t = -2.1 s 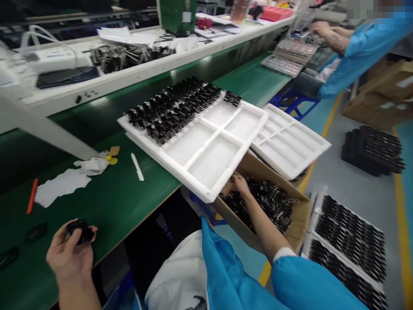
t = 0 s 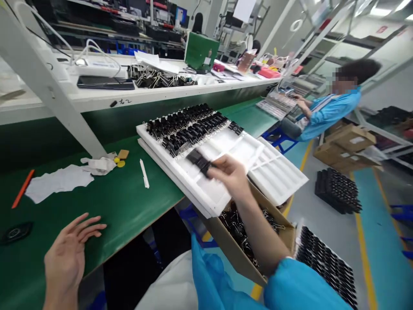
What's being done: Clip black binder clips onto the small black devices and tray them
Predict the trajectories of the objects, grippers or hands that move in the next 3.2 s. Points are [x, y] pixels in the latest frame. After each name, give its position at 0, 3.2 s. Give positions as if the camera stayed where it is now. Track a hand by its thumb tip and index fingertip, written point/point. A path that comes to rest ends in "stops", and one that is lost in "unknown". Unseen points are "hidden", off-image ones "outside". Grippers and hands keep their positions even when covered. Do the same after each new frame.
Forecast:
left hand: [76, 225]/[87, 213] [89, 233]/[89, 225]
right hand: [206, 169]/[210, 166] [193, 237]/[187, 244]

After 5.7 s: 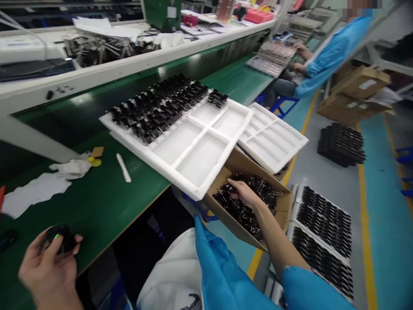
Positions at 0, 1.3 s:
small black device: [59, 240] [77, 251]
left hand: [70, 231]/[59, 227] [84, 244]/[90, 231]
right hand: [229, 180]/[233, 191] [96, 228]/[99, 228]

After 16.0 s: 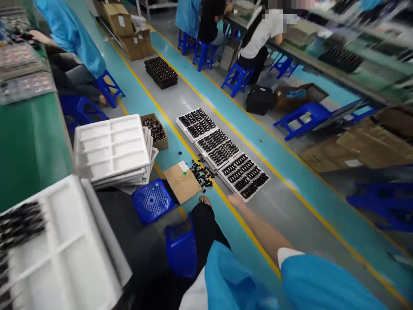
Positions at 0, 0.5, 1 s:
cardboard box of binder clips: [182, 182] [193, 173] [190, 179]

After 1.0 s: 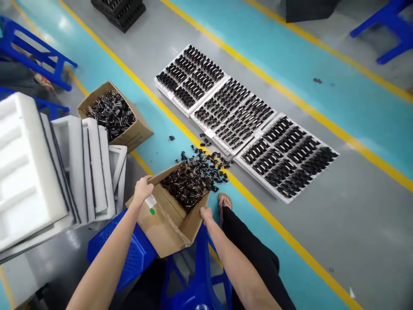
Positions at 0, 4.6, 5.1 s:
cardboard box of binder clips: [173, 207] [99, 259] [99, 259]

